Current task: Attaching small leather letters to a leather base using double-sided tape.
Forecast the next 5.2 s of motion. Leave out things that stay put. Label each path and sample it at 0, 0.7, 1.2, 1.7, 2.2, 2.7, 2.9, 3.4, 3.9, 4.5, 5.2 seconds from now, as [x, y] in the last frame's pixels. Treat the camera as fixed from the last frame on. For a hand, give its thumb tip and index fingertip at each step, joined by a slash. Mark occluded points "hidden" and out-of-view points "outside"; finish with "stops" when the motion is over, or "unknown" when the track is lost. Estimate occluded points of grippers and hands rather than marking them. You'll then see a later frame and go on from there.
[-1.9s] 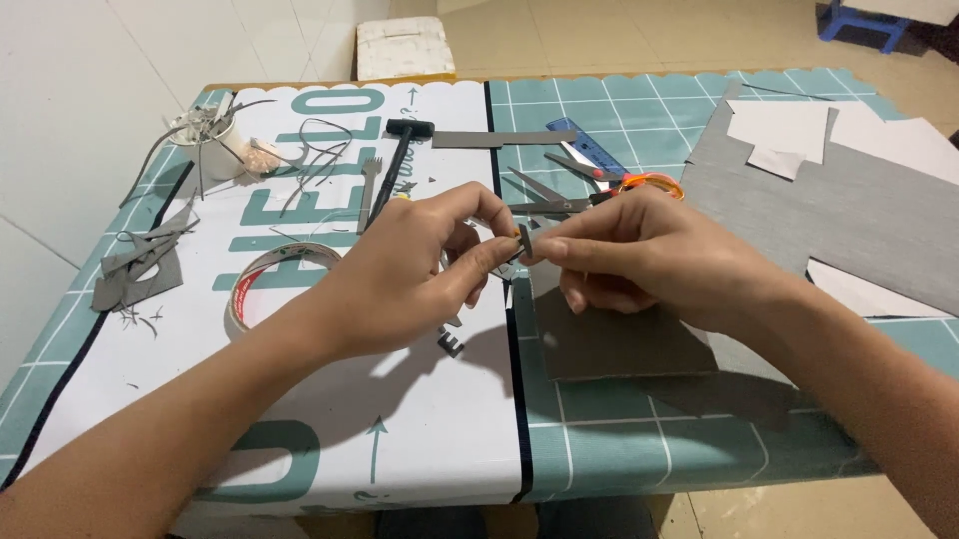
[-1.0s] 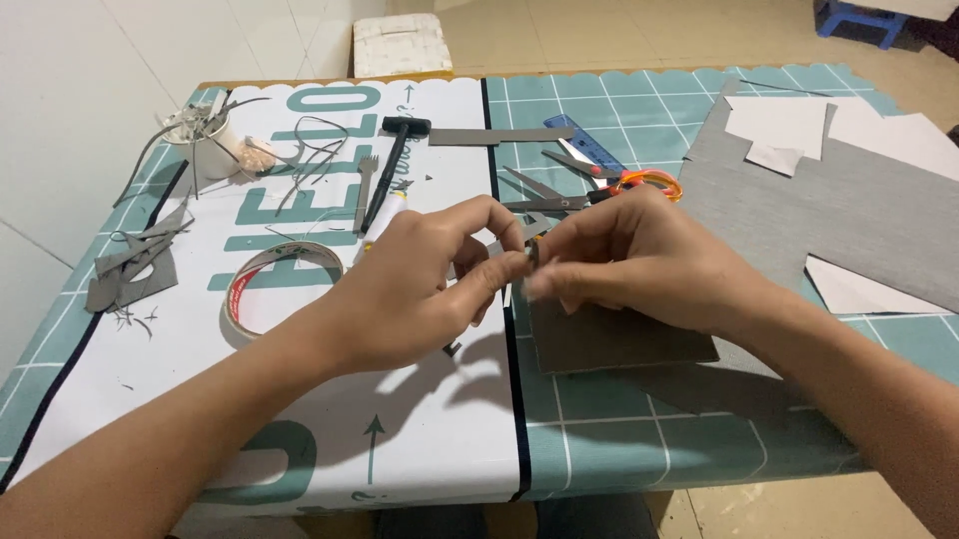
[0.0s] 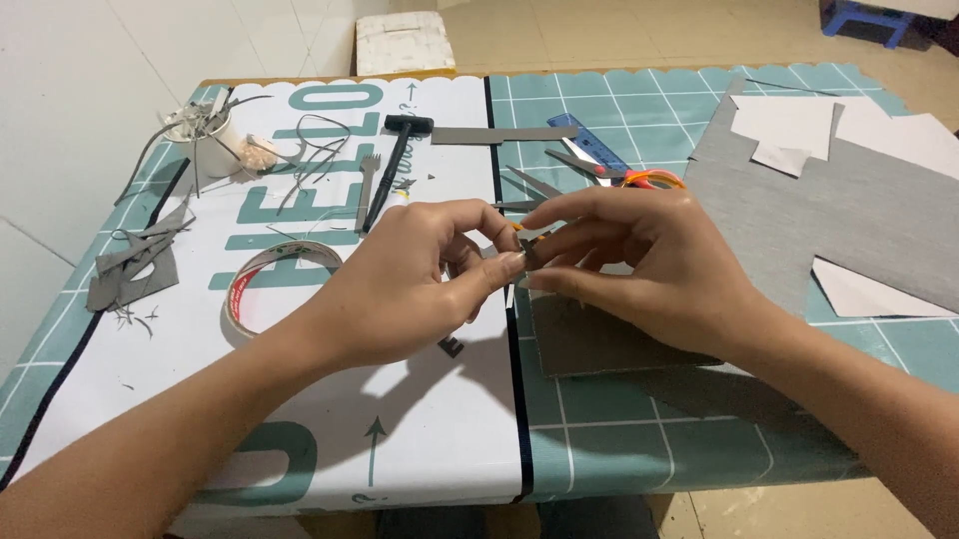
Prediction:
small gray leather letter Y: [527, 253] [530, 268] [529, 255] [530, 240] [531, 260] [528, 262] [529, 264] [528, 261] [513, 295] [496, 333] [490, 327]
left hand: [523, 263]/[516, 269] [525, 267]/[515, 284] [523, 266]/[514, 268] [525, 253]/[513, 259] [526, 269]/[548, 243] [517, 260]/[536, 254] [518, 264]/[538, 261] [515, 248]/[527, 243] [497, 268]/[498, 278] [492, 321]/[496, 325] [481, 317]/[493, 317]
right hand: [537, 288]/[523, 226] [528, 306]/[533, 265] [548, 244]/[515, 240] [535, 254]/[527, 281] [540, 269]/[537, 305] [537, 277]/[532, 299] [535, 282]/[532, 299] [542, 275]/[536, 291] [539, 271]/[526, 209] [567, 209]/[562, 180] [564, 211]/[558, 184]

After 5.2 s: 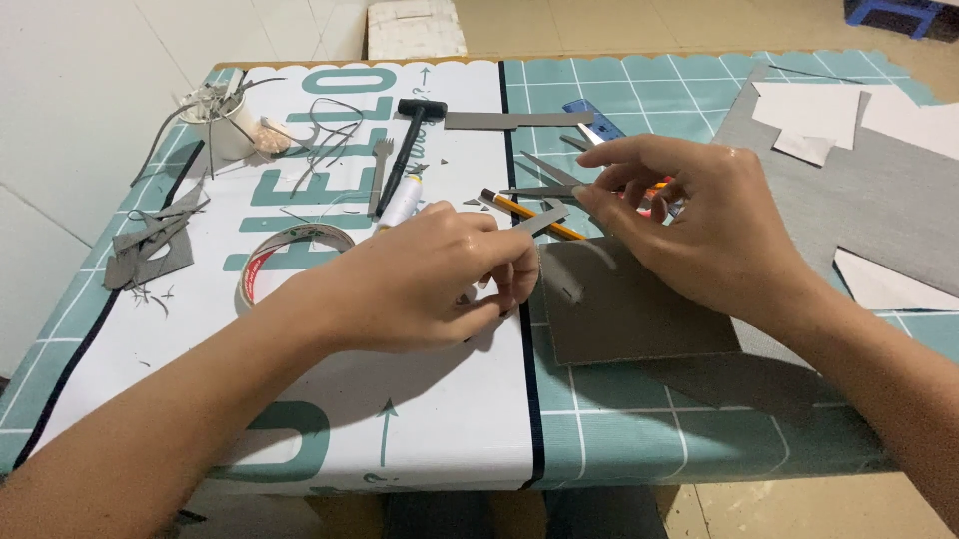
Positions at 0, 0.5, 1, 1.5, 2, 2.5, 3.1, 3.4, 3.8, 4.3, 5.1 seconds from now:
small gray leather letter Y: [506, 311] [532, 261] [528, 263] [525, 261] [518, 253] [396, 307] [398, 315] stops
roll of double-sided tape: [298, 274] [298, 274] [298, 274] [298, 274] [298, 274] [298, 274] [298, 274] [298, 274] [292, 263] [446, 148] [487, 194]
orange-handled scissors: [604, 190] [604, 190] [604, 190] [604, 190] [604, 190] [604, 190] [604, 190] [594, 186] [599, 180] [627, 127] [638, 55]
dark gray square leather base: [637, 301] [637, 301] [637, 301] [637, 301] [637, 301] [637, 301] [637, 301] [637, 301] [637, 301] [616, 280] [616, 289]
left hand: [497, 301]/[510, 301] [523, 258]/[530, 229] [522, 258]/[522, 223] [520, 218]/[521, 222] [505, 259]/[509, 277] [383, 298]/[371, 316] [370, 262]/[368, 284] [374, 243]/[302, 253] [311, 265]/[276, 273] [454, 157]/[474, 157] [434, 122]/[393, 172]
right hand: [584, 195]/[579, 168] [540, 279]/[546, 255] [533, 269]/[531, 264] [542, 257]/[544, 266] [532, 261]/[533, 263] [556, 223]/[547, 197] [572, 200]/[565, 179] [628, 181]/[620, 160] [636, 195]/[635, 155] [671, 143]/[696, 123] [647, 112]/[647, 33]

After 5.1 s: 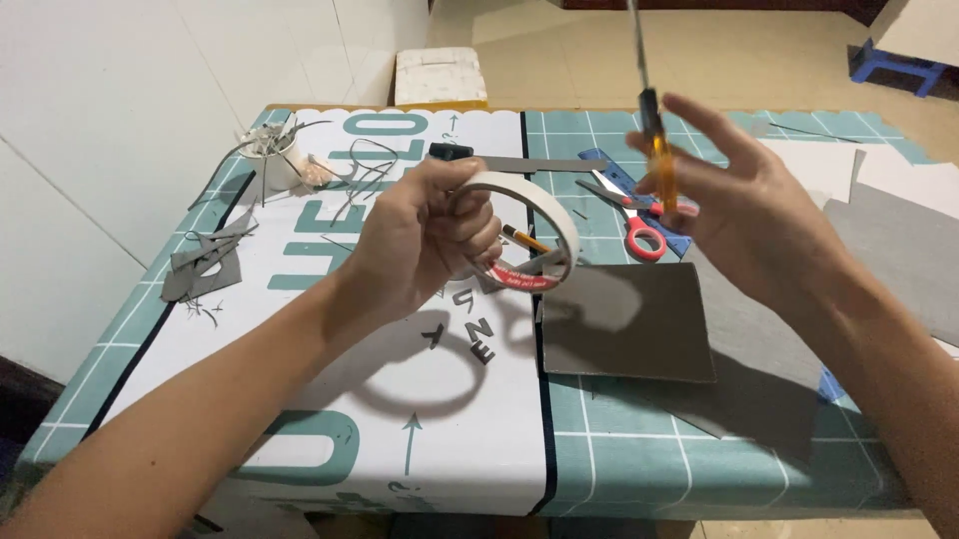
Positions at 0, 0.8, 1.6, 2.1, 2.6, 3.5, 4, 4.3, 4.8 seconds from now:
roll of double-sided tape: [514, 232] [587, 217] [590, 233] [605, 226] [574, 219] [613, 223] [555, 242] stops
orange-handled scissors: [652, 120] [648, 148] [690, 156] [682, 165] [702, 159] [680, 184] [690, 203] [683, 212] [672, 218]
left hand: [475, 171]/[435, 211] [552, 221]/[587, 222] [568, 282]/[594, 268] [570, 278]/[604, 262] [550, 245]/[572, 236] [564, 273]/[597, 262] [566, 256]/[569, 260] [535, 261]/[558, 245] [536, 267]/[557, 239]
right hand: [660, 168]/[659, 99] [632, 187]/[660, 145] [631, 209]/[683, 108] [637, 206]/[629, 153] [627, 205]/[665, 148] [625, 221]/[628, 193] [599, 236]/[631, 229] [600, 235]/[635, 235] [596, 245]/[628, 241]

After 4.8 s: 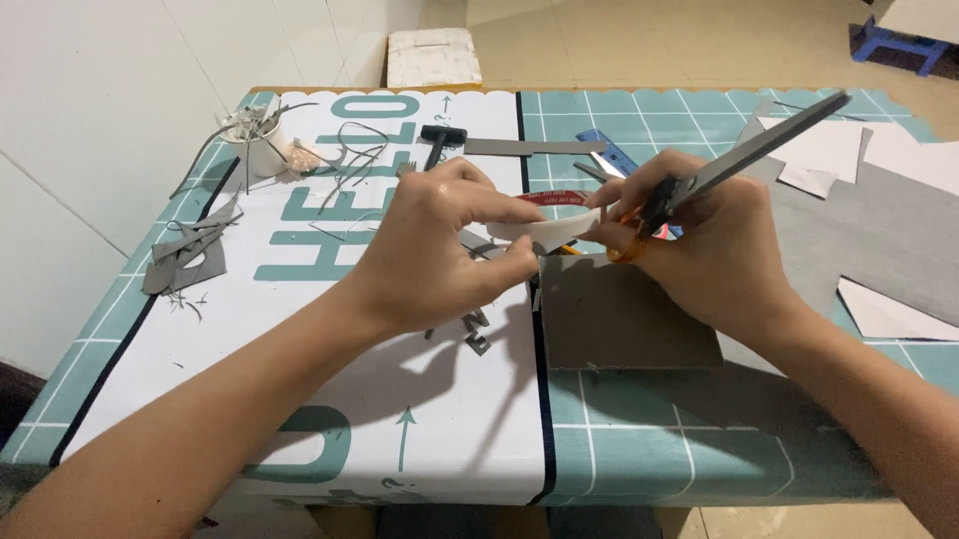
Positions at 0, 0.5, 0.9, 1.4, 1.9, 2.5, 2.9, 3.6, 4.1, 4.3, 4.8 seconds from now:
roll of double-sided tape: [545, 225] [552, 224] [551, 226] [552, 221] [554, 236] [466, 187] [459, 216] [469, 239] [471, 237] [466, 222] [427, 234]
orange-handled scissors: [670, 196] [672, 193] [672, 197] [673, 187] [687, 172] [626, 194] [615, 206] [611, 218] [610, 217] [622, 187] [626, 176]
small piece of white tape: hidden hidden hidden hidden hidden hidden hidden [505, 182] [505, 177] [497, 110] [368, 68]
left hand: [528, 249]/[550, 220] [532, 241]/[549, 213] [513, 237]/[550, 213] [516, 214]/[536, 220] [547, 281]/[574, 214] [502, 189]/[496, 121] [508, 212]/[490, 160] [525, 231]/[513, 180] [523, 230]/[510, 176] [517, 220]/[500, 111] [351, 158]/[366, 75]
right hand: [591, 226]/[624, 221] [591, 228]/[629, 220] [601, 224]/[632, 223] [585, 223]/[635, 217] [591, 224]/[634, 212] [625, 245]/[598, 169] [633, 245]/[600, 190] [648, 235]/[597, 202] [641, 238]/[604, 196] [608, 244]/[614, 176] [610, 227]/[623, 170]

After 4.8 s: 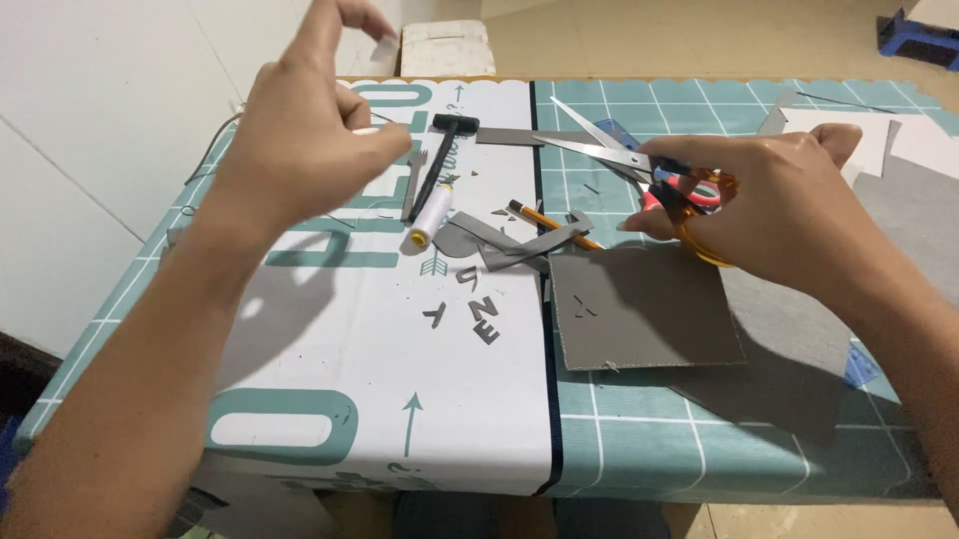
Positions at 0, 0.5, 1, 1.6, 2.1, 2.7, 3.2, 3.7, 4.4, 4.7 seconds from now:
roll of double-sided tape: [433, 220] [386, 230] [344, 238] stops
orange-handled scissors: [646, 168] [654, 163] [640, 180] [632, 189] [626, 194] [607, 230] [605, 230] [605, 231] [617, 189] [601, 217]
small piece of white tape: [385, 52] [403, 156] [501, 152] [475, 110] [484, 105] [519, 137] [527, 144] [528, 144] hidden hidden
left hand: [366, 145]/[383, 60] [422, 155]/[408, 147] [510, 144]/[511, 153] [483, 119]/[479, 107] [485, 115]/[448, 37] [513, 155]/[474, 118] [512, 170]/[478, 129] [512, 168]/[469, 136] [502, 210]/[498, 137] [526, 167]/[514, 149]
right hand: [628, 219]/[642, 161] [627, 217]/[648, 176] [607, 230]/[619, 192] [591, 238]/[597, 194] [591, 243]/[590, 204] [570, 274]/[578, 250] [569, 282]/[574, 240] [571, 279]/[582, 236] [602, 236]/[628, 181] [614, 230]/[617, 198]

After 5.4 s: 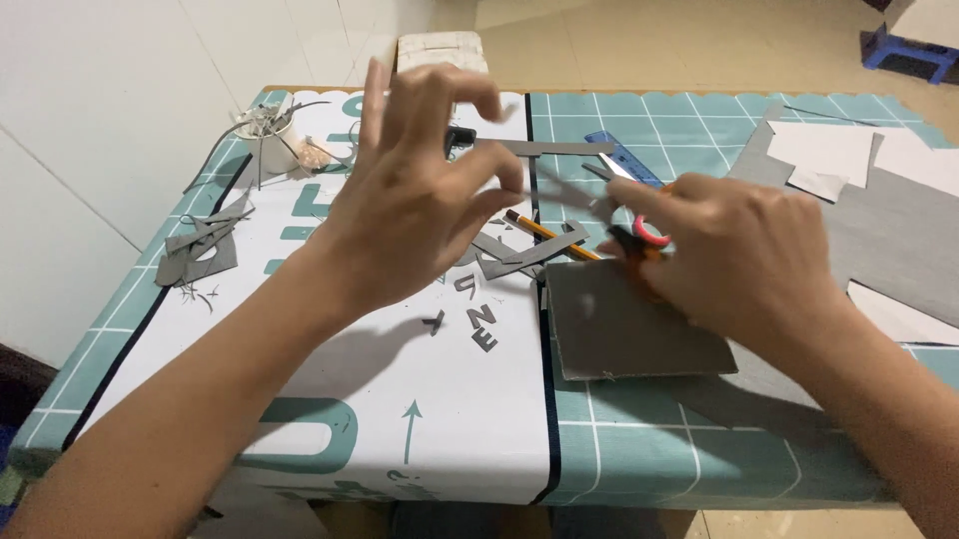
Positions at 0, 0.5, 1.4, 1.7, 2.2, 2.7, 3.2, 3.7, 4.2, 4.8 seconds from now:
orange-handled scissors: [614, 217] [675, 217] [642, 214] stops
small piece of white tape: [505, 189] [509, 180] [516, 163] [512, 157] [505, 218] [507, 205] [514, 206] [521, 206] [529, 207] [530, 203]
small gray leather letter U: [465, 284] [465, 284] [465, 284] [465, 284] [471, 269] [468, 262] [470, 263] [512, 263] [560, 264] [570, 261]
left hand: [522, 200]/[503, 179] [463, 286]/[533, 199] [483, 248]/[540, 148] [485, 250]/[536, 140] [456, 269]/[556, 188] [450, 269]/[558, 185] [447, 259]/[558, 196] [463, 238]/[557, 155] [555, 268]/[531, 111] [552, 264]/[525, 116]
right hand: [628, 234]/[627, 197] [660, 256]/[699, 221] [660, 209]/[676, 170] [612, 227]/[604, 227] [612, 231]/[608, 221] [608, 235]/[606, 228] [609, 239]/[605, 228] [607, 235]/[606, 226] [570, 262]/[560, 261] [581, 252]/[551, 255]

